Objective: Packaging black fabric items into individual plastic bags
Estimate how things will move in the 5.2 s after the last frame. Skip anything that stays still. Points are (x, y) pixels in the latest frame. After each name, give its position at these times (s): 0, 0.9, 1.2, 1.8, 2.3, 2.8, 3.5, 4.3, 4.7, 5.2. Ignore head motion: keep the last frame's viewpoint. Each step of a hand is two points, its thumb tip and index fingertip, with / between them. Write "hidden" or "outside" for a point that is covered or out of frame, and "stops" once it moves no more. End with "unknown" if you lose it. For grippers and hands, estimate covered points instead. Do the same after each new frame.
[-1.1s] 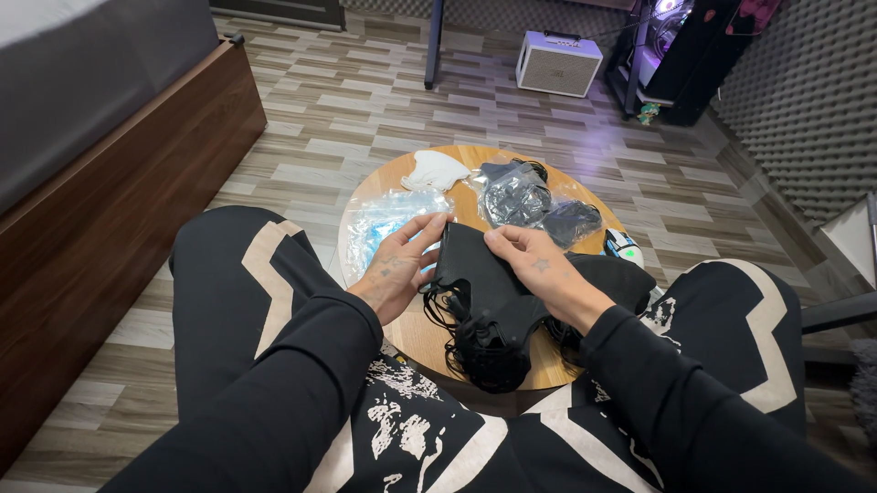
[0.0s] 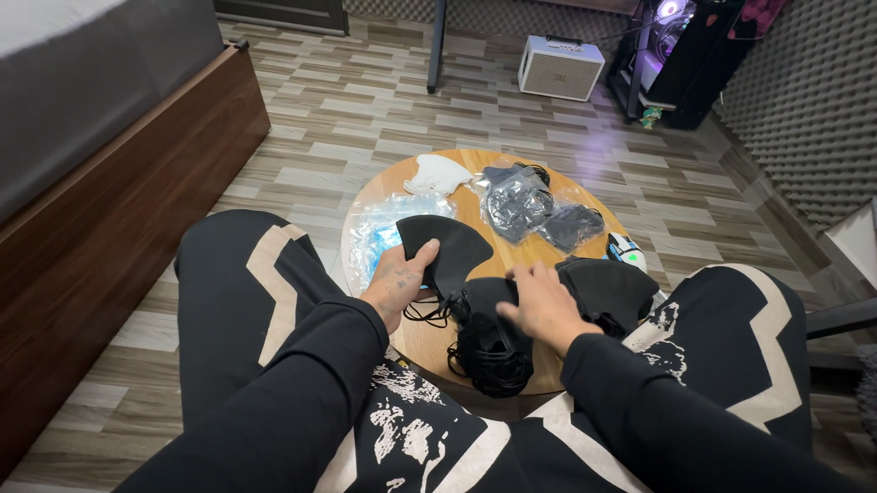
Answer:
stack of black fabric masks: (445, 249) (449, 252) (449, 249) (450, 255) (479, 267) (488, 268) (482, 261) (461, 246) stops
black fabric mask: (492, 299) (507, 288) (538, 266) (486, 266) hidden hidden hidden hidden hidden hidden
black fabric mask: hidden hidden hidden hidden hidden hidden hidden (496, 297) (507, 289) (525, 271)
left hand: (441, 237)/(439, 246) (446, 239)/(443, 246) (445, 235)/(443, 246) (485, 253)/(481, 278) (472, 234)/(481, 261) (463, 223)/(466, 214) (490, 252)/(490, 269) (454, 242)/(457, 259) (458, 242)/(459, 261) (452, 239)/(454, 257)
right hand: (499, 305)/(511, 277) (522, 271)/(527, 267) (555, 239)/(547, 233) (488, 238)/(498, 232) (492, 236)/(501, 230) (507, 239)/(501, 243) (496, 228)/(494, 230) (508, 312)/(520, 278) (516, 298)/(530, 271) (547, 249)/(541, 249)

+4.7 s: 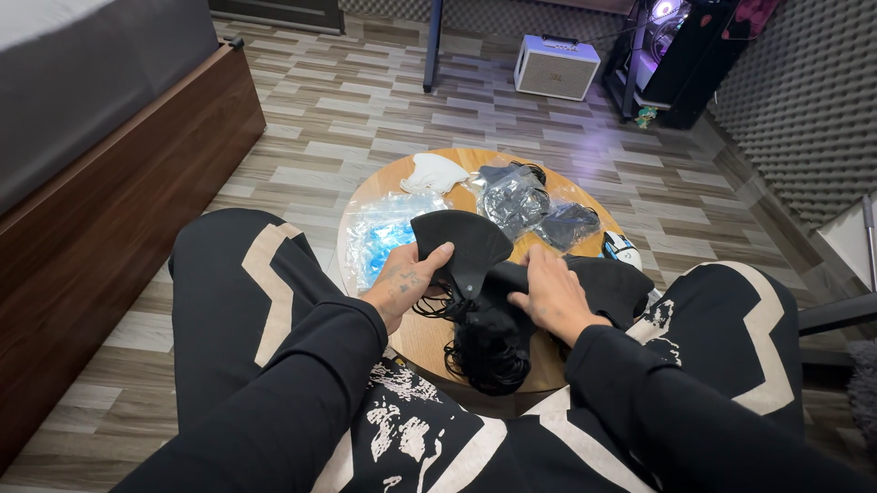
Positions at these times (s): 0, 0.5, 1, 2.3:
stack of black fabric masks: (462, 246) (458, 243) (455, 239) (477, 261)
black fabric mask: (504, 289) (522, 271) (482, 268) hidden
left hand: (455, 242)/(456, 261) (449, 238)/(451, 257) (468, 241)/(469, 256) (443, 214)/(453, 212)
right hand: (513, 298)/(527, 271) (544, 249)/(538, 248) (492, 244)/(493, 234) (495, 233)/(485, 242)

